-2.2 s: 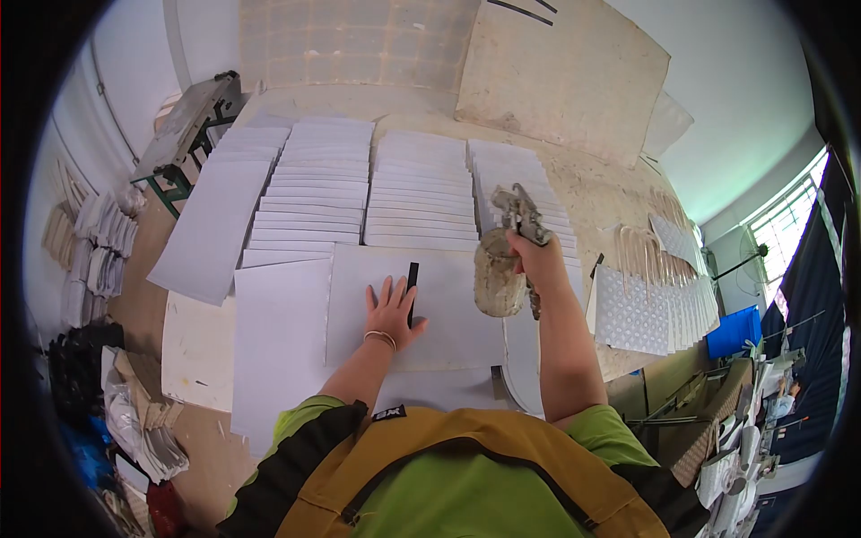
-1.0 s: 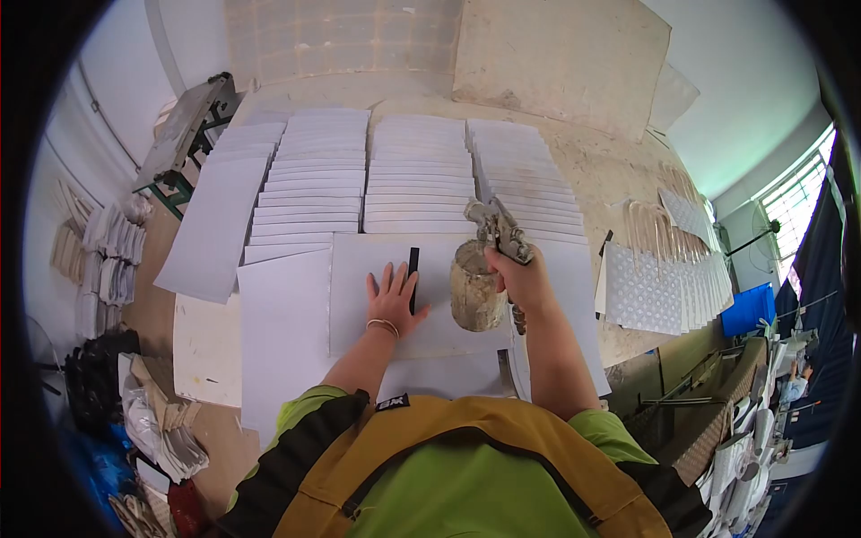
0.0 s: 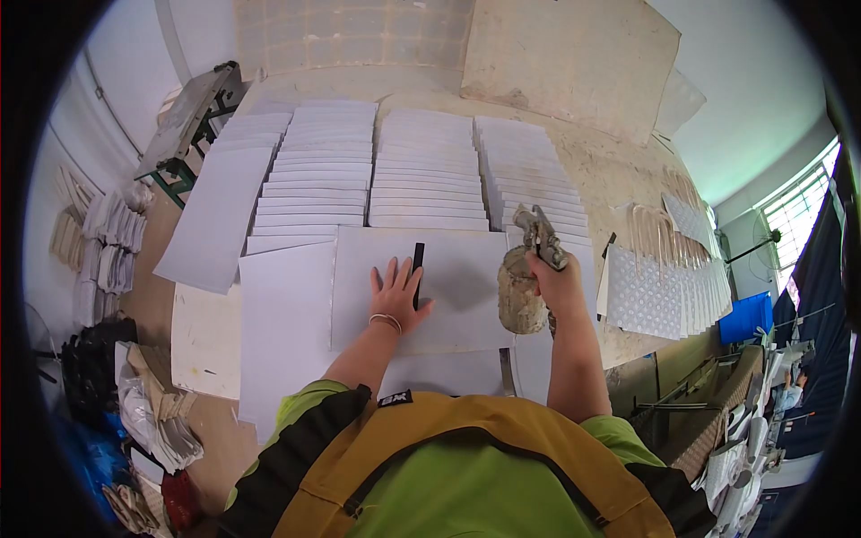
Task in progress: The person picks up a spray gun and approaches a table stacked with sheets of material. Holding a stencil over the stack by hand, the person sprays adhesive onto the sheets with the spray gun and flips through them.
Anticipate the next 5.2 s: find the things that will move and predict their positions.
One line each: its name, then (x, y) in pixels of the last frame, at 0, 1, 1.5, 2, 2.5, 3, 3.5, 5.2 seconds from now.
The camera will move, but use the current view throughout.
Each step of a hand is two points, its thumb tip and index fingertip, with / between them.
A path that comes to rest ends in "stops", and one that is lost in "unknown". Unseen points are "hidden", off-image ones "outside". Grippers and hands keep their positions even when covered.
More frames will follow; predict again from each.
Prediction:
metal spray gun with canister: (527, 266) (494, 274) (509, 267) (513, 270) (501, 251) (504, 278) (512, 315) (545, 354)
right hand: (526, 254)/(529, 264) (499, 262)/(504, 274) (515, 254)/(519, 266) (518, 256)/(522, 270) (504, 238)/(508, 249) (508, 268)/(512, 277) (521, 308)/(522, 316) (557, 351)/(555, 356)

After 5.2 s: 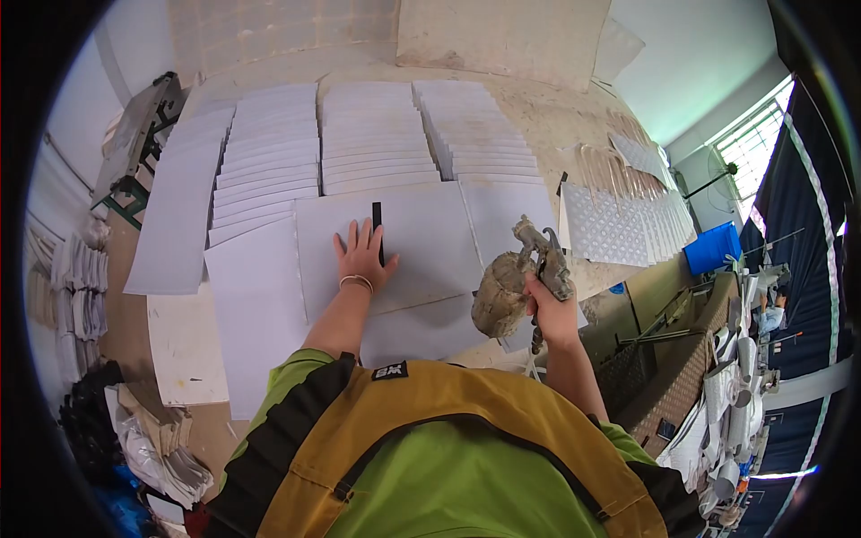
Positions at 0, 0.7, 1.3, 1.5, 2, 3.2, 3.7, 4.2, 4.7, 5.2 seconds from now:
metal spray gun with canister: (518, 280) (494, 342) (521, 397) (510, 428) (480, 455) (375, 460) (380, 456) (386, 454) (373, 455) (374, 455)
white stencil board with black strip: (385, 246) (385, 246) (390, 244) (406, 243) (305, 302) (316, 312) (318, 310) (306, 307) stops
right hand: (529, 274)/(529, 280) (509, 354)/(504, 338) (522, 418)/(520, 405) (513, 442)/(511, 432) (484, 468)/(483, 459) (382, 476)/(381, 467) (385, 473)/(386, 463) (389, 471)/(391, 462) (378, 472)/(378, 463) (378, 473)/(380, 464)

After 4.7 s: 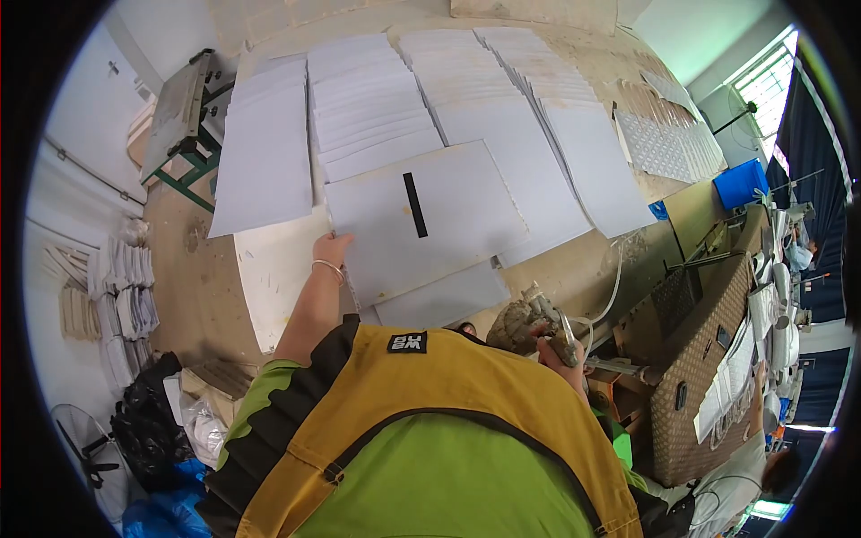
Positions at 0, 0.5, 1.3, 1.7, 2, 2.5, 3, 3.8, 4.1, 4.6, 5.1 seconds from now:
metal spray gun with canister: (533, 325) (534, 325) (534, 327) (532, 329) (535, 327) (560, 277) (493, 264) (486, 260) (469, 247) (474, 249) (482, 261)
white stencil board with black strip: (422, 218) (416, 219) (409, 215) (402, 208) stops
left hand: (351, 236)/(346, 239) (342, 236)/(333, 233) (325, 224)/(318, 221) (318, 225)/(312, 221) (323, 228)/(309, 215) (414, 243)/(404, 210) stops
right hand: (540, 341)/(537, 334) (541, 342)/(539, 334) (541, 343)/(539, 336) (538, 343)/(536, 338) (543, 342)/(541, 335) (576, 294)/(576, 277) (507, 273)/(505, 261) (497, 266)/(493, 258) (478, 242)/(479, 243) (480, 239)/(484, 249) (485, 260)/(491, 269)

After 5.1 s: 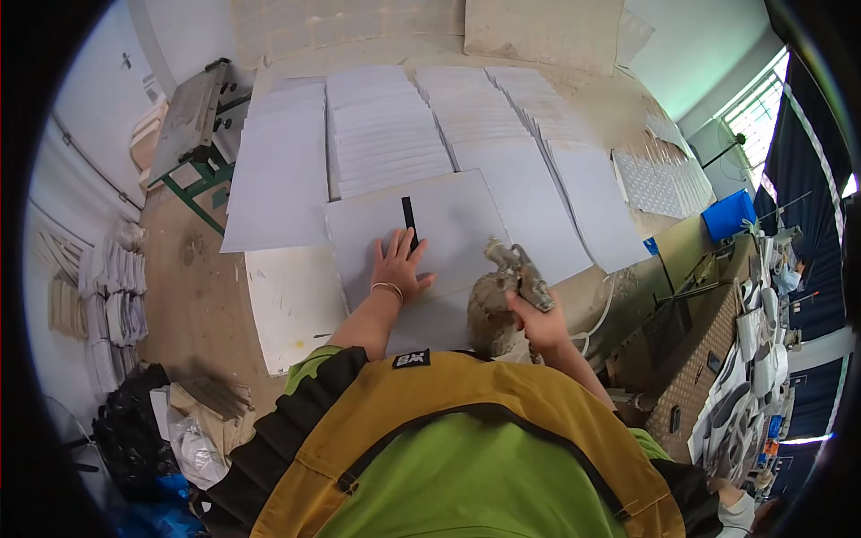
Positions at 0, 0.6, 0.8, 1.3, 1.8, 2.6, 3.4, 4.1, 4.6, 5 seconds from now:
metal spray gun with canister: (504, 293) (514, 293) (536, 283) (515, 287) (497, 291) (503, 287) (492, 277) (493, 279) (507, 272) (522, 254)
right hand: (508, 292)/(512, 300) (519, 293)/(520, 297) (537, 283)/(538, 285) (520, 286)/(520, 286) (503, 297)/(503, 290) (506, 294)/(506, 291) (500, 284)/(500, 279) (497, 282)/(496, 276) (510, 273)/(511, 271) (524, 246)/(527, 255)

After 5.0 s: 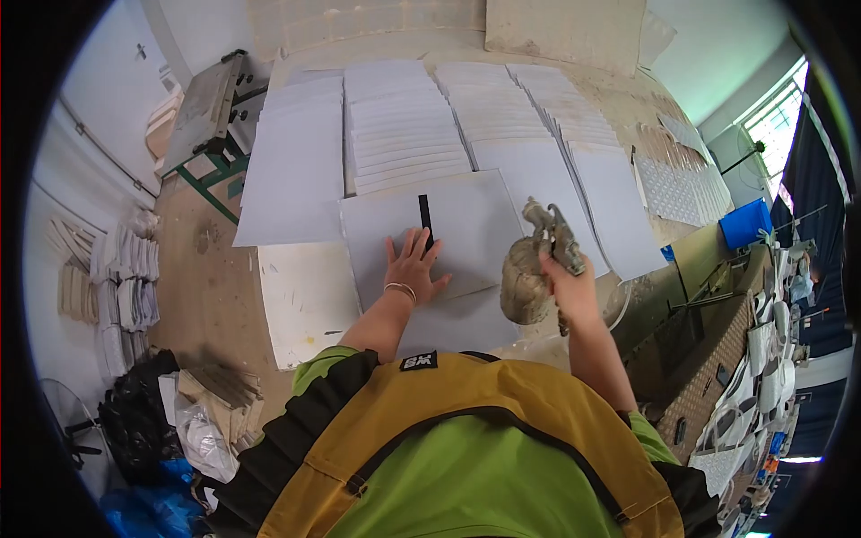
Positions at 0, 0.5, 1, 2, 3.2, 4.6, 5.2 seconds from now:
metal spray gun with canister: (538, 261) (498, 198) (527, 174) (508, 176) (491, 176) (507, 174) (514, 181)
right hand: (540, 253)/(543, 262) (498, 178)/(507, 187) (518, 153)/(527, 158) (509, 152)/(518, 160) (492, 152)/(499, 160) (504, 150)/(510, 158) (513, 160)/(517, 167)

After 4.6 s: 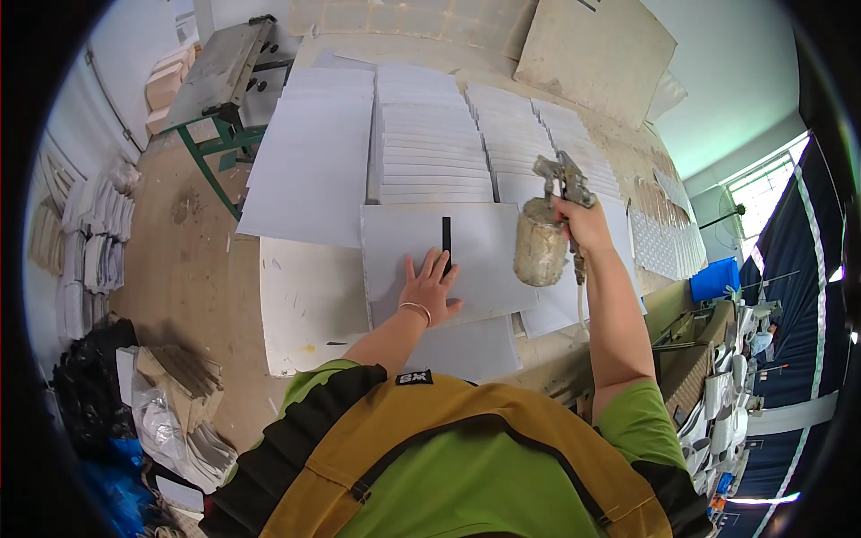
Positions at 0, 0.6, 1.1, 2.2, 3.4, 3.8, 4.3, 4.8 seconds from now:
metal spray gun with canister: (549, 221) (554, 228) (551, 202) (533, 220) (529, 283) stops
right hand: (552, 198)/(555, 206) (557, 208)/(559, 216) (552, 180)/(556, 190) (536, 210)/(537, 219) (528, 304)/(530, 292) (530, 301)/(533, 289) stops

